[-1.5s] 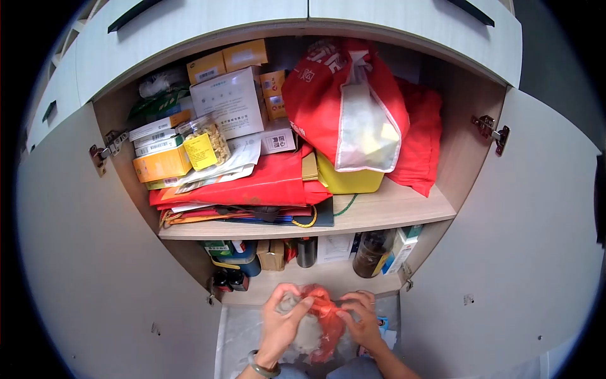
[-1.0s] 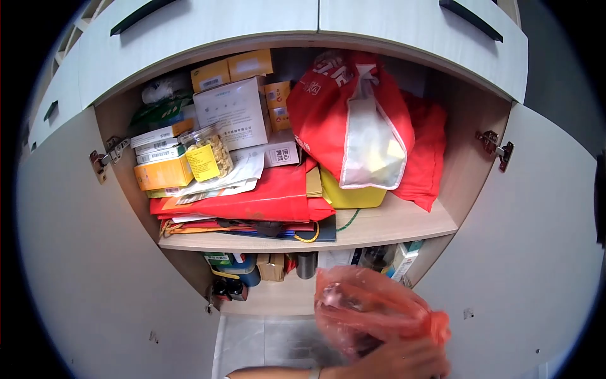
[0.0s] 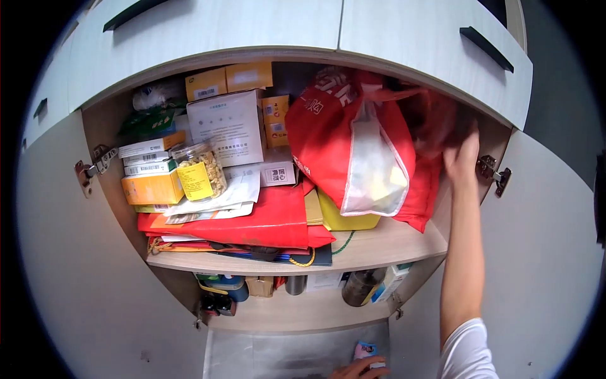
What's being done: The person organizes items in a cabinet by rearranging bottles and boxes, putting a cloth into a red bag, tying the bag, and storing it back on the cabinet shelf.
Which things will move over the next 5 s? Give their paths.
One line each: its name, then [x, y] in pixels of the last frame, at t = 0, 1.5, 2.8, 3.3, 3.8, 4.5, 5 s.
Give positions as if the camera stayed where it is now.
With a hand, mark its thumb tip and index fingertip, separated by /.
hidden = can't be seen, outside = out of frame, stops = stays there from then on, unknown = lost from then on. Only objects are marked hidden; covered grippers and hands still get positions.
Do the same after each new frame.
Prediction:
translucent red plastic bag: [431, 118] [420, 104] stops
gray cleaning cloth: hidden [388, 223] [384, 282] [364, 298] [418, 230] [335, 362] [348, 360]
left hand: [373, 378]/[384, 371] [350, 351]/[350, 340] [364, 363]/[368, 359] [368, 363]/[372, 361] [362, 368]/[364, 366] [339, 364]/[327, 346] [350, 357]/[343, 342]
right hand: [469, 119]/[456, 107] [394, 230]/[389, 214] [395, 267]/[388, 255] [375, 290]/[366, 278] [428, 245]/[423, 233] [375, 264]/[376, 248] [372, 114]/[390, 106]

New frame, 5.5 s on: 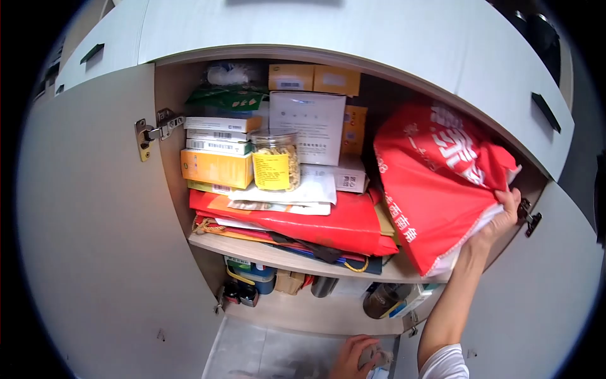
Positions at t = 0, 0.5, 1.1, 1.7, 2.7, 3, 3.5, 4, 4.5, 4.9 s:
gray cleaning cloth: [375, 357] [364, 360] [388, 315] [422, 218] hidden hidden hidden hidden hidden hidden
red and white tote bag: [440, 185] [439, 189] [450, 233] [451, 244] hidden hidden hidden hidden hidden hidden
left hand: [370, 357]/[372, 341] [368, 363]/[368, 348] [416, 161]/[402, 157] [437, 201]/[422, 202] unknown
right hand: [498, 194]/[506, 200] [501, 175]/[511, 166] [483, 203]/[484, 187] [496, 199]/[493, 201] unknown

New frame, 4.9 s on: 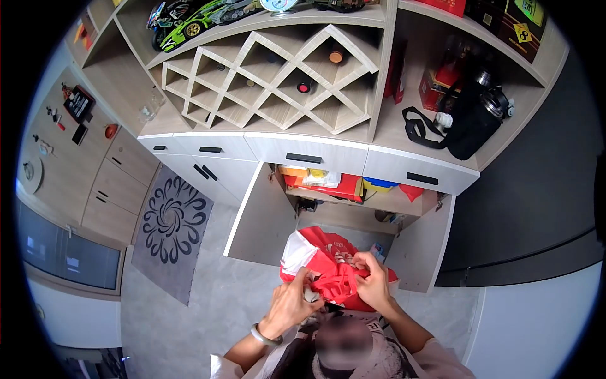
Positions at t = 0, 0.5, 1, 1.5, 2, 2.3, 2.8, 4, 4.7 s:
gray cleaning cloth: [311, 295] [295, 306] [296, 325] [245, 287] [250, 235] [195, 225] [85, 160] [115, 181] [159, 202]
red and white tote bag: [331, 268] [348, 268] [351, 278] [356, 270] [358, 260] [340, 237] [172, 195] [161, 203] [163, 204]
left hand: [321, 300]/[312, 273] [308, 308]/[308, 289] [303, 332]/[304, 325] [282, 312]/[275, 311] [282, 252]/[277, 261] [232, 232]/[224, 252] [96, 132]/[82, 154] [120, 161]/[121, 157] [161, 187]/[159, 184]
right hand: [353, 274]/[355, 261] [401, 238]/[406, 231] [396, 246]/[401, 242] [419, 237]/[417, 253] [430, 239]/[424, 244] [421, 204]/[405, 202] [235, 46]/[222, 36] [161, 170]/[167, 186] [164, 168]/[171, 188]

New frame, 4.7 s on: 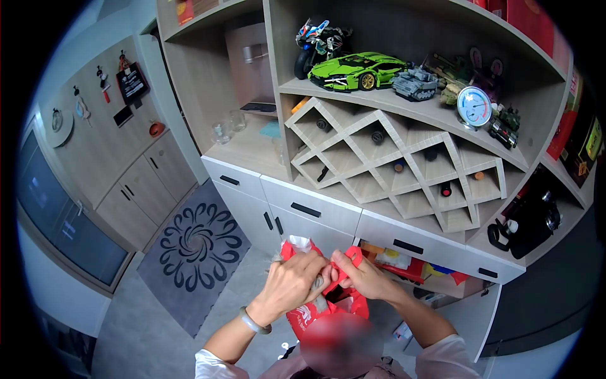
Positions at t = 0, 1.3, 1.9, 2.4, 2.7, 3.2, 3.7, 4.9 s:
gray cleaning cloth: [319, 289] [316, 306] [293, 287] [291, 303] [285, 300] [298, 291] [362, 299] [373, 324]
red and white tote bag: [327, 294] [329, 304] [326, 287] [338, 277] [347, 278] [366, 282] [373, 292] [354, 297]
left hand: [326, 272]/[322, 267] [319, 275]/[319, 279] [269, 261]/[276, 265] [259, 245]/[266, 257] [260, 257]/[264, 269] [283, 254]/[292, 260] [375, 277]/[376, 279] [372, 302]/[383, 298]
right hand: [336, 250]/[334, 274] [336, 270]/[338, 283] [375, 253]/[366, 269] [419, 226]/[413, 254] [441, 231]/[433, 261] [436, 248]/[418, 271] [376, 280]/[365, 276] [338, 314]/[341, 305]

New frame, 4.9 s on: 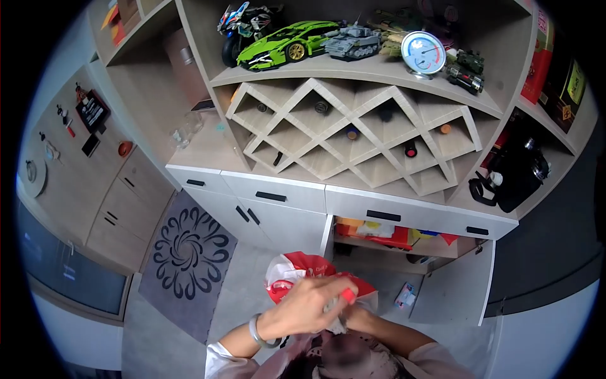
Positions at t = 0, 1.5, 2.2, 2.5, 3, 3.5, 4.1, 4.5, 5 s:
gray cleaning cloth: [334, 315] [285, 308] [274, 296] [270, 293] [279, 289] [322, 308] [387, 293] [408, 286] [413, 258]
red and white tote bag: [317, 284] [310, 285] [310, 285] [308, 286] [316, 287] [379, 293] [433, 287] [435, 262] [432, 237]
left hand: [330, 291]/[341, 285] [306, 285]/[305, 287] [284, 275]/[284, 269] [285, 279]/[280, 275] [292, 273]/[286, 271] [331, 294]/[335, 290] [405, 302]/[410, 304] [415, 289]/[412, 271] [419, 264]/[414, 245]
right hand: [308, 303]/[312, 293] [296, 295]/[310, 279] [306, 297]/[308, 292] [307, 302]/[312, 290] [308, 292]/[313, 280] [396, 292]/[407, 292] [453, 285]/[454, 272] [454, 274]/[452, 255] [448, 245]/[454, 237]

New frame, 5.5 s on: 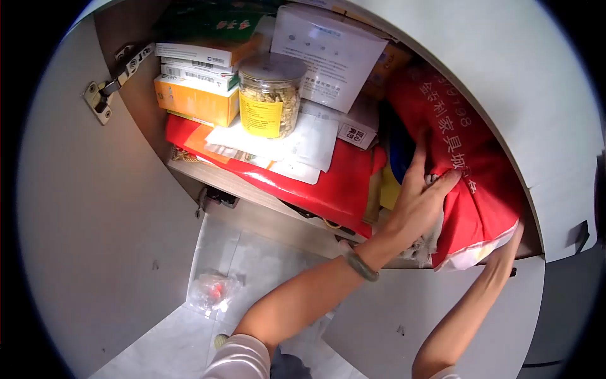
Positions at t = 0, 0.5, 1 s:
gray cleaning cloth: [426, 232] [366, 264] [371, 221]
red and white tote bag: [464, 175] [451, 152] [458, 179]
left hand: [457, 171]/[433, 131] [392, 252]/[389, 214] [439, 149]/[426, 128]
right hand: [509, 203]/[501, 189] [476, 193]/[508, 189] [429, 194]/[470, 206]

